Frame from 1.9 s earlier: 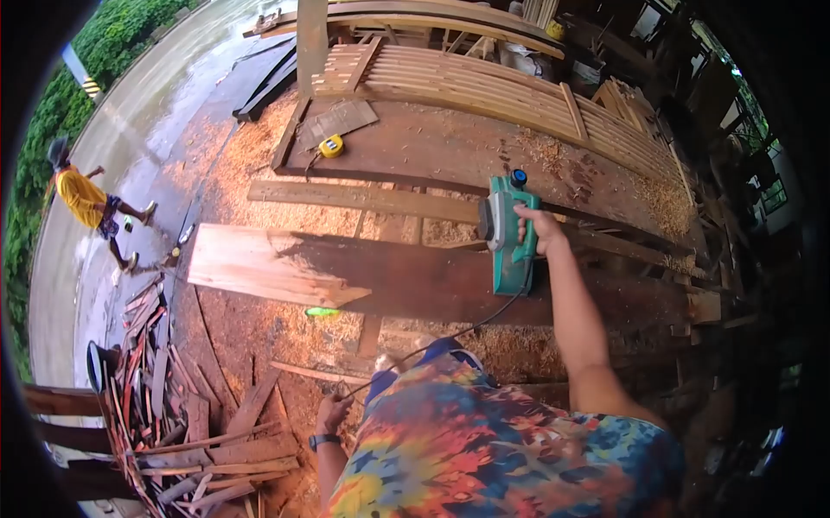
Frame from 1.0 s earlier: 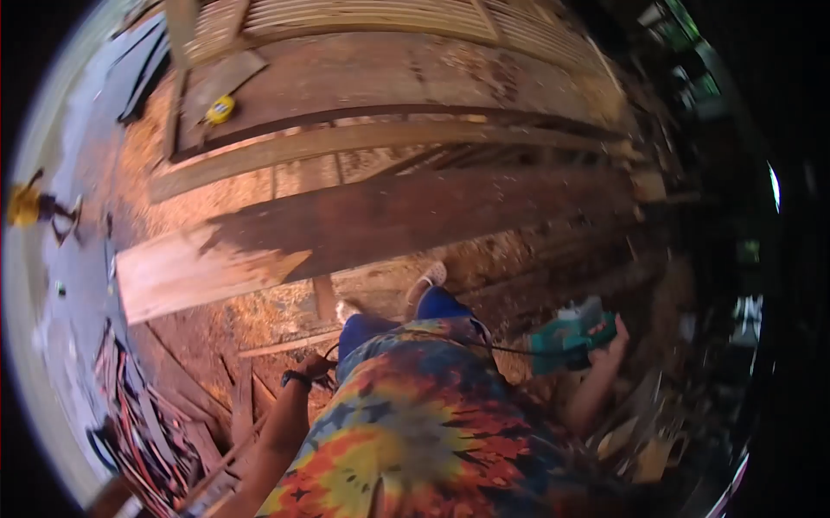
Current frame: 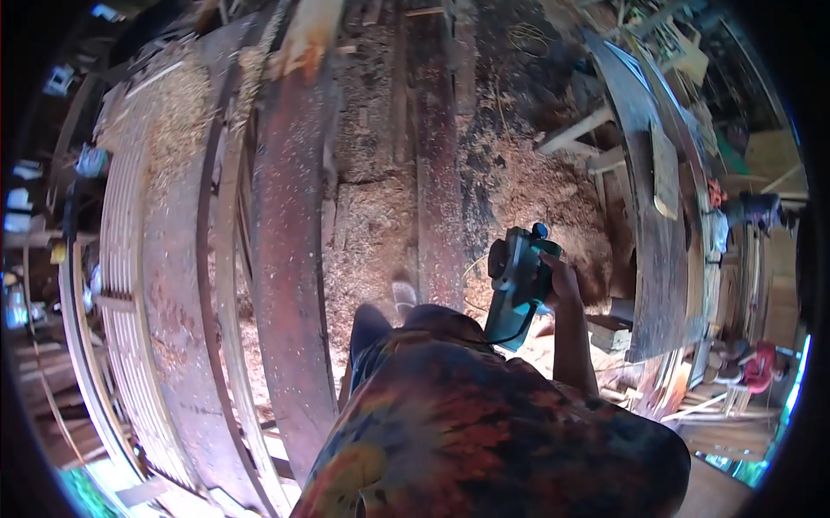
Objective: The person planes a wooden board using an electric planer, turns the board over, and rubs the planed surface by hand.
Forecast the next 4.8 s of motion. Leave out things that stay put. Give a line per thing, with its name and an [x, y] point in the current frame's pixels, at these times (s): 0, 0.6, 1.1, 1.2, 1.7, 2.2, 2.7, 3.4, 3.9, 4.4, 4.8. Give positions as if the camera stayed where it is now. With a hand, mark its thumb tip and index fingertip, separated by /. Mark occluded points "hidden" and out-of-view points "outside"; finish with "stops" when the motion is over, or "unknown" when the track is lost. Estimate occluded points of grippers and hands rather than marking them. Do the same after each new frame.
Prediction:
green electric planer: [519, 285] [553, 285] [573, 233] [586, 212] [633, 150] [628, 115] [595, 68] outside outside outside outside
left hand: [348, 386]/[349, 392] [353, 329]/[352, 337] [372, 288]/[370, 297] [380, 281]/[377, 290] [414, 263]/[412, 271] [456, 216]/[455, 229] [502, 151]/[501, 165] [486, 124]/[486, 128] [507, 77]/[512, 88] [507, 23]/[512, 31] [479, 7]/[485, 13]
right hand: [542, 251]/[537, 261] [581, 260]/[576, 262] [599, 204]/[595, 210] [610, 184]/[606, 190] [659, 119]/[655, 129] [642, 81]/[639, 90] [598, 39]/[596, 47] outside outside outside outside

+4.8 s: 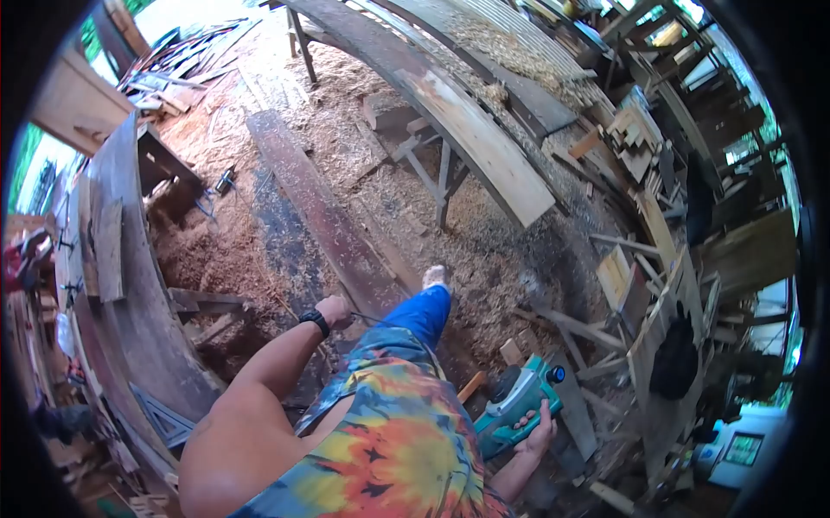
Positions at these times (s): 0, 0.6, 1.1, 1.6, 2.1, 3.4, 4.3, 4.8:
green electric planer: [516, 405] [571, 250] [590, 175] [577, 135] [555, 114] stops
long partly planed wooden board: [405, 71] [405, 71] [405, 71] [405, 71] [405, 71] [413, 91] [423, 88] [423, 90]
left hand: [350, 316]/[340, 316] [407, 247]/[402, 253] [456, 268]/[451, 267] [511, 261]/[504, 260] [527, 244]/[513, 242] [532, 205]/[527, 212] [580, 182]/[556, 183] [582, 180]/[561, 180]
right hand: [549, 400]/[540, 402] [590, 234]/[589, 234] [604, 152]/[603, 155] [585, 112]/[587, 116] [561, 92]/[563, 95] [525, 181]/[520, 192] [517, 188]/[505, 204] [513, 213]/[502, 218]

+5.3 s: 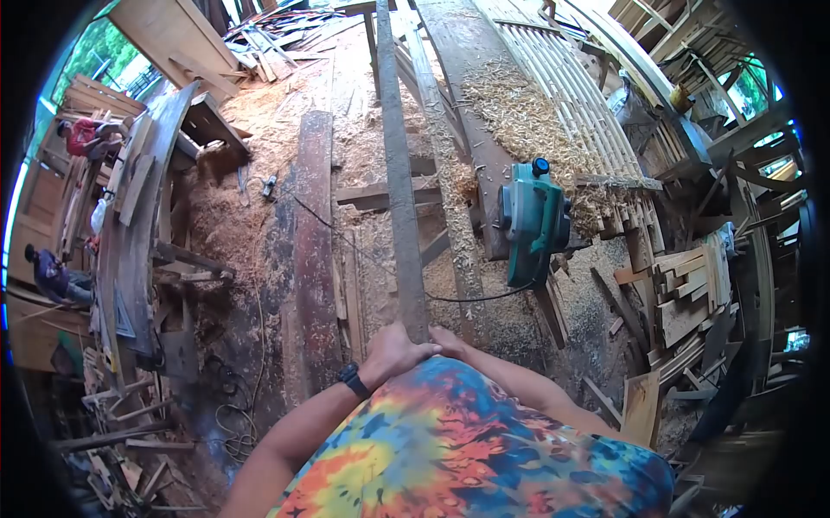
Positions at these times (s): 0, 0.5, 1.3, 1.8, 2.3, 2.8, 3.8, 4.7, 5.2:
long partly planed wooden board: [397, 155] [397, 152] [397, 145] [392, 137] [389, 135] [392, 141] [402, 200] [390, 156] [379, 135]
left hand: [440, 349]/[400, 344] [437, 346]/[396, 338] [441, 346]/[395, 330] [436, 346]/[398, 336] [433, 349]/[407, 334] [437, 343]/[403, 326] [428, 332]/[398, 312] [429, 345]/[398, 329] [419, 345]/[392, 323]
right hand: [423, 326]/[420, 338] [422, 345]/[419, 341] [426, 347]/[428, 347] [430, 326]/[421, 334] [434, 301]/[408, 311] [428, 304]/[407, 314] [440, 305]/[418, 316] [420, 301]/[397, 305] [434, 298]/[411, 301]

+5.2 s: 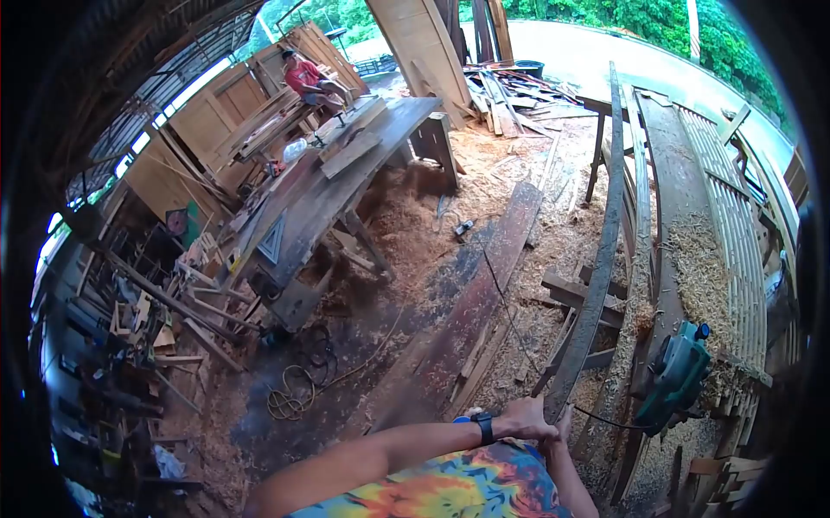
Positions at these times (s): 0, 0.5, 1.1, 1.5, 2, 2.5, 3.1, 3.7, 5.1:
long partly planed wooden board: [607, 246] [599, 235] [585, 249] [583, 247] [575, 245] [575, 245] [575, 259] [587, 264] [546, 308]
left hand: [553, 431]/[539, 404] [538, 413]/[515, 391] [512, 401]/[515, 404] [524, 383]/[507, 376] [525, 381]/[505, 377] [525, 382]/[504, 379] [517, 374]/[505, 377] [568, 381]/[573, 348] [585, 267]/[592, 260]
right hand: [573, 402]/[553, 395] [568, 402]/[548, 394] [563, 399]/[546, 402] [557, 389]/[566, 390] [534, 391]/[543, 394] [526, 385]/[529, 389] [550, 389]/[554, 386] [546, 450]/[540, 454] [514, 471]/[519, 474]

